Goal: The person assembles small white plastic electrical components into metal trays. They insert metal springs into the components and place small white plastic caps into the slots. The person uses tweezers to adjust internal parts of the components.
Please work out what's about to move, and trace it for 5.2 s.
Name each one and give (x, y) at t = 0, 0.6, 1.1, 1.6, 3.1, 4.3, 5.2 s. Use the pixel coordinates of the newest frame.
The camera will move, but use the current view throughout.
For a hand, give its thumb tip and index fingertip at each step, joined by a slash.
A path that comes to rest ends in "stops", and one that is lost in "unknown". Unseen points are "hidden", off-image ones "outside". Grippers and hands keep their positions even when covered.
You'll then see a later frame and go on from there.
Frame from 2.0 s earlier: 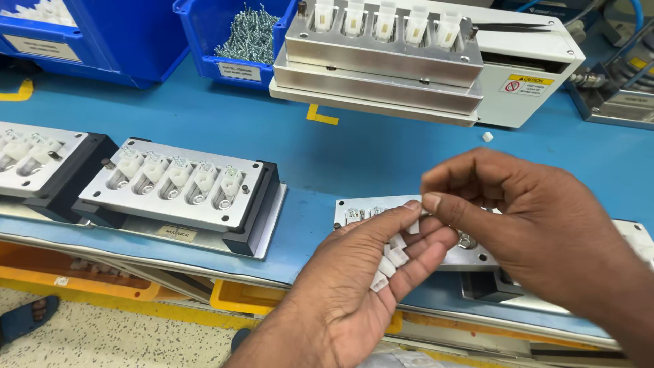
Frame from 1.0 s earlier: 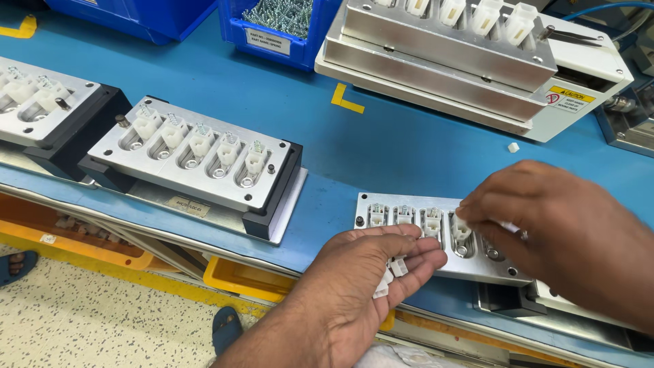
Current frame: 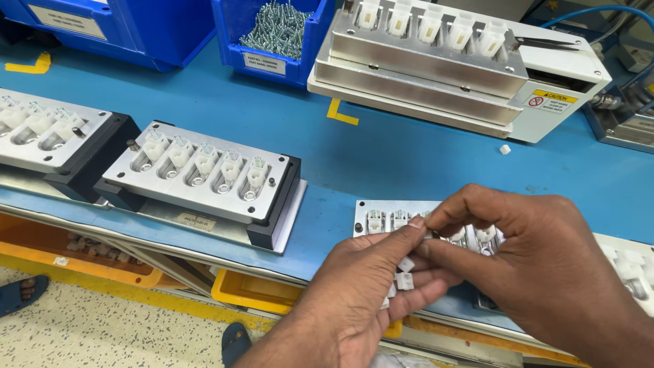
handful of small white plastic caps: (401, 279) (383, 279) (383, 269) (385, 282) (353, 272) (363, 273) (346, 279)
small white plastic cap: hidden hidden hidden (417, 226) (405, 215) hidden hidden
small white plastic cap: hidden hidden hidden hidden hidden (386, 253) (380, 219)
left hand: (414, 217)/(433, 240) (388, 217)/(411, 244) (387, 222)/(406, 235) (402, 224)/(421, 242) (361, 218)/(379, 229) (359, 201)/(384, 216) (338, 211)/(368, 234)
right hand: (433, 242)/(432, 230) (437, 224)/(440, 214) (462, 235)/(435, 215) (418, 240)/(411, 221) (433, 241)/(409, 214) (398, 238)/(397, 233) (400, 226)/(387, 210)

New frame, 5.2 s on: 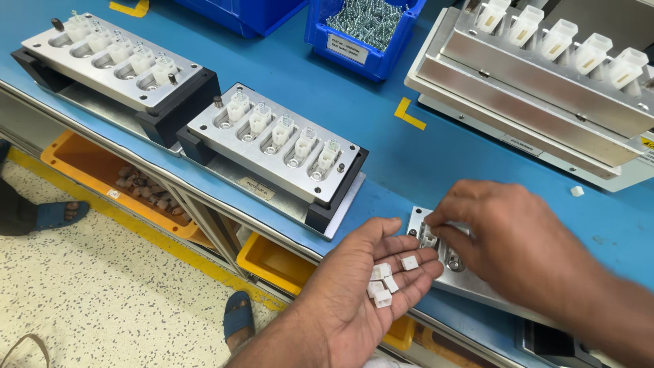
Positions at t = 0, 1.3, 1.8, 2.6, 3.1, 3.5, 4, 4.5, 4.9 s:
handful of small white plastic caps: (385, 282) (444, 227) (444, 273) hidden hidden hidden hidden hidden outside
bunch of metal springs: hidden hidden hidden hidden hidden (388, 24) (385, 24) outside outside
left hand: (395, 213)/(416, 243) (493, 195)/(514, 210) (468, 220)/(495, 243) (192, 43)/(172, 79) (224, 35)/(217, 72) (218, 22)/(205, 62) (194, 28)/(181, 67) (209, 23)/(229, 60) outside
right hand: (449, 243)/(438, 224) (500, 231)/(505, 204) (509, 252)/(515, 225) (365, 48)/(380, 36) (386, 32)/(392, 32) (387, 17)/(392, 20) (386, 16)/(386, 22) outside outside/(317, 13)

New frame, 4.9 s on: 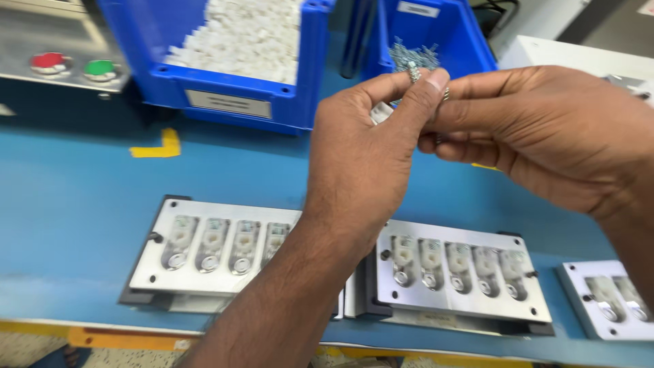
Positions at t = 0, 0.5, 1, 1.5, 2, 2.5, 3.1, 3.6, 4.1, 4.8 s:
bunch of metal springs: (421, 84) (501, 146) outside outside outside outside outside outside outside outside
metal coil spring: hidden (587, 101) outside outside outside outside outside outside outside outside
left hand: (437, 75)/(442, 84) (496, 112)/(506, 136) outside outside outside outside outside outside outside outside
right hand: (445, 104)/(426, 110) (619, 68)/(580, 73) outside outside outside outside outside outside outside outside

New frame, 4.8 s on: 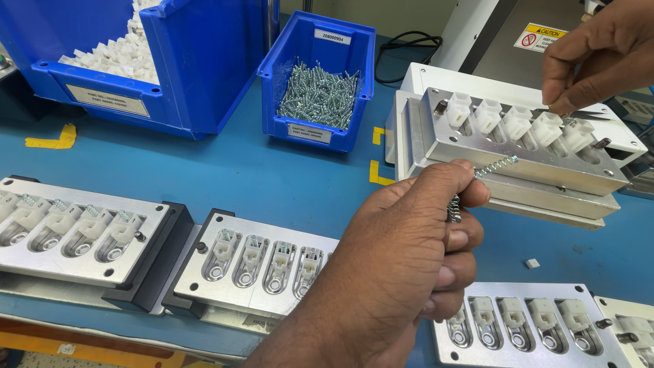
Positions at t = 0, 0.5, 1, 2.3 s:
bunch of metal springs: (454, 209) (455, 211) (471, 234) (508, 225)
metal coil spring: (565, 118) (583, 113) (603, 107) (583, 126)
metal coil spring: (496, 166) (498, 170) (514, 195) (534, 177)
left hand: (463, 168)/(478, 205) (464, 172)/(480, 209) (486, 197)/(493, 233) (513, 178)/(533, 218)
right hand: (550, 112)/(546, 99) (560, 87)/(562, 74) (614, 103)/(605, 104) (558, 197)/(554, 178)

